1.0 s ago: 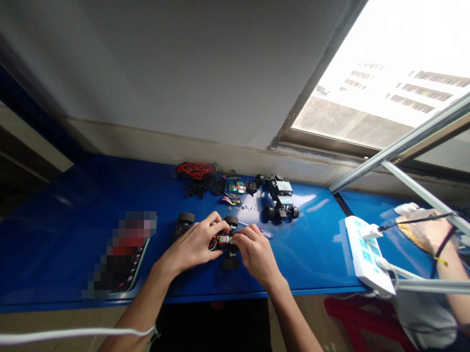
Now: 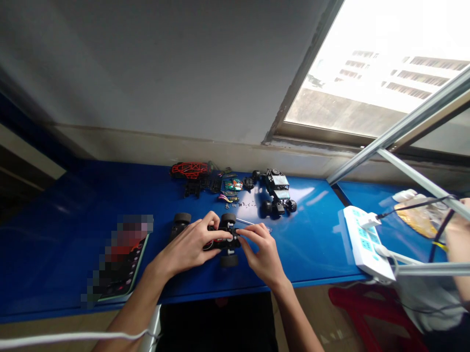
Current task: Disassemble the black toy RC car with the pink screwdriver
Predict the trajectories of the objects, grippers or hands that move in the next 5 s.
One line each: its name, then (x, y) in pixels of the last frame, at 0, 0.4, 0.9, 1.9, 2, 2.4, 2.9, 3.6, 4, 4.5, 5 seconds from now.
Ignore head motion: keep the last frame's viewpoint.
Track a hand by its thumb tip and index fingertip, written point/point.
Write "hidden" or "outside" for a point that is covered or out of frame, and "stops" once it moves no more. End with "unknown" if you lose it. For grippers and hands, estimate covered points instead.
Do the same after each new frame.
right hand: (243, 237)/(235, 233) (241, 236)/(234, 234) (237, 240)/(231, 233) (234, 230)/(229, 230) (234, 230)/(229, 230) (235, 232)/(230, 231) (234, 231)/(230, 232) (235, 233)/(231, 238) (236, 236)/(232, 238) (251, 237)/(245, 233) (239, 206)/(235, 203)

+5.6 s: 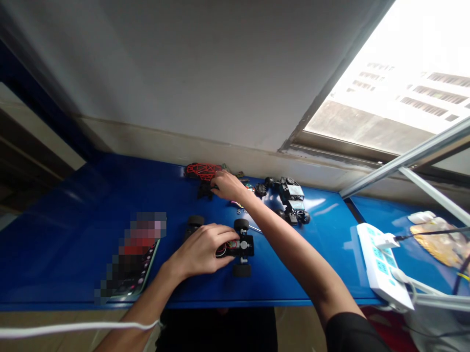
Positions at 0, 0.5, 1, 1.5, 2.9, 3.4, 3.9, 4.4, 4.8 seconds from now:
black plastic gearbox cover: (206, 191) (210, 198) (244, 209) (262, 235) (254, 234) (248, 241) (247, 246) stops
left hand: (231, 258)/(240, 241) (230, 257)/(240, 243) (232, 258)/(241, 243) (232, 256)/(243, 243) (231, 254)/(236, 243) (228, 253)/(233, 247) (231, 253)/(236, 245) (229, 254)/(233, 246) (229, 255)/(232, 243)
right hand: (213, 190)/(211, 188) (216, 195)/(212, 196) (248, 204)/(251, 194) (264, 229)/(263, 216) (253, 226)/(268, 234) (248, 232)/(263, 251) (248, 260)/(250, 245) (258, 259)/(247, 243) (256, 259)/(249, 247)

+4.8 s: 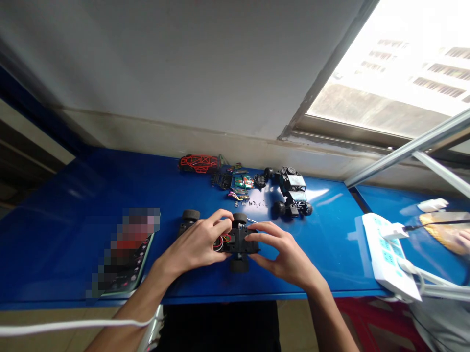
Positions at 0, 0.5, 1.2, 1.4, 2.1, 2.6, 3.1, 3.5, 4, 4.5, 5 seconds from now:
black toy RC car chassis: (218, 242) (218, 242) (218, 241) (218, 242) (218, 243) (218, 242) (218, 242) (218, 241) (216, 240) (212, 232) (227, 233)
black plastic gearbox cover: (243, 241) (241, 240) (241, 240) (241, 239) (241, 240) (241, 240) (240, 240) (240, 239) (241, 238) (236, 230) (242, 228)
left hand: (225, 249)/(228, 238) (226, 250)/(228, 239) (225, 250)/(232, 236) (225, 251)/(233, 235) (223, 249)/(234, 237) (224, 249)/(235, 236) (225, 249)/(237, 237) (225, 251)/(238, 231) (225, 250)/(237, 227) (220, 244)/(226, 219) (231, 246)/(234, 218)
right hand: (253, 254)/(245, 241) (247, 252)/(238, 241) (251, 253)/(242, 242) (250, 252)/(243, 241) (250, 252)/(242, 243) (250, 251)/(242, 241) (250, 253)/(241, 243) (250, 253)/(242, 239) (246, 255)/(241, 238) (252, 256)/(254, 214) (255, 249)/(262, 217)

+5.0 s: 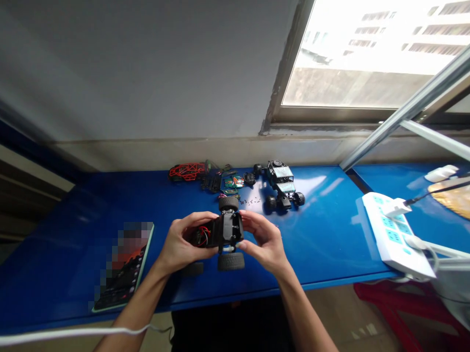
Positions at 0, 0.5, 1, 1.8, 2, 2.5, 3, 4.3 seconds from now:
black toy RC car chassis: (209, 235) (217, 235) (222, 236) (222, 235) (223, 235) (224, 235) (224, 236) (221, 236)
black plastic gearbox cover: (227, 228) (227, 230) (226, 231) (225, 230) (225, 230) (215, 229) stops
left hand: (218, 246)/(217, 219) (224, 252)/(215, 220) (213, 249)/(218, 221) (213, 243)/(224, 210) (213, 242)/(228, 215) (213, 242)/(219, 215) stops
right hand: (236, 246)/(241, 214) (238, 252)/(242, 214) (239, 252)/(243, 214) (237, 252)/(241, 213) (237, 252)/(241, 212) (235, 252)/(241, 212) (232, 255)/(237, 211) (229, 255)/(233, 212)

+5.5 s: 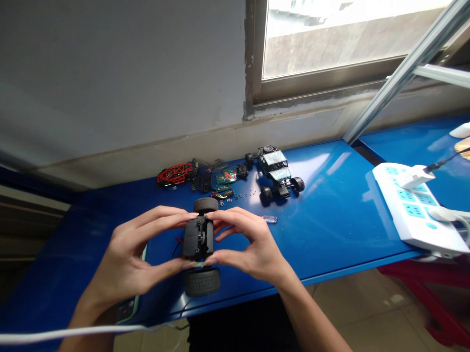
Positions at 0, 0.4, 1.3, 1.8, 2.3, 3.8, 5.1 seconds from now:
black toy RC car chassis: (195, 248) (194, 249) (197, 244) (199, 241) (201, 244) (209, 250) (198, 252)
black plastic gearbox cover: (191, 239) (191, 239) (190, 244) (196, 243) (205, 238) (234, 246) (223, 245)
pink screwdriver: (267, 219) (267, 219) (267, 219) (267, 219) (267, 219) (267, 219) (262, 197)
left hand: (190, 251)/(193, 220) (191, 254)/(192, 220) (192, 256)/(188, 223) (198, 256)/(193, 222) (202, 259)/(198, 220) (207, 256)/(227, 241) (195, 258)/(213, 243)
right hand: (203, 270)/(206, 217) (203, 270)/(205, 219) (204, 272)/(206, 216) (203, 272)/(207, 215) (209, 272)/(211, 216) (236, 242)/(243, 223) (260, 187)/(262, 187)

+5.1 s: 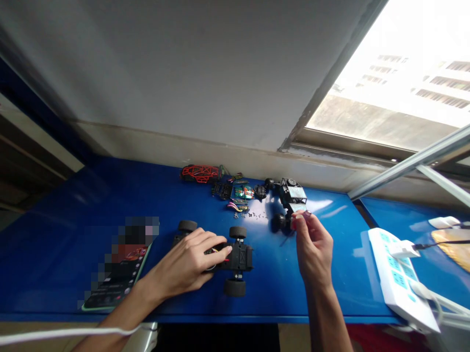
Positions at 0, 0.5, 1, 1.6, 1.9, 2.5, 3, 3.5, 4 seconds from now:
black plastic gearbox cover: (239, 257) (244, 250) (241, 247) (245, 252) (248, 257) (240, 252) stops
pink screwdriver: (294, 225) (271, 224) (270, 226) (266, 225) (264, 227) (284, 219) (260, 223) (258, 224) (270, 227)
left hand: (208, 261)/(231, 252) (215, 252)/(234, 246) (213, 250)/(231, 243) (219, 253)/(234, 247) (222, 254)/(237, 250) (209, 260)/(231, 247) (213, 264)/(233, 247) stops
right hand: (295, 216)/(291, 216) (270, 224)/(255, 225) (272, 226)/(256, 219) (262, 229)/(248, 219) (261, 231)/(247, 223) (291, 218)/(288, 213) (263, 225)/(262, 222) (261, 227)/(261, 224) (275, 229)/(274, 226)

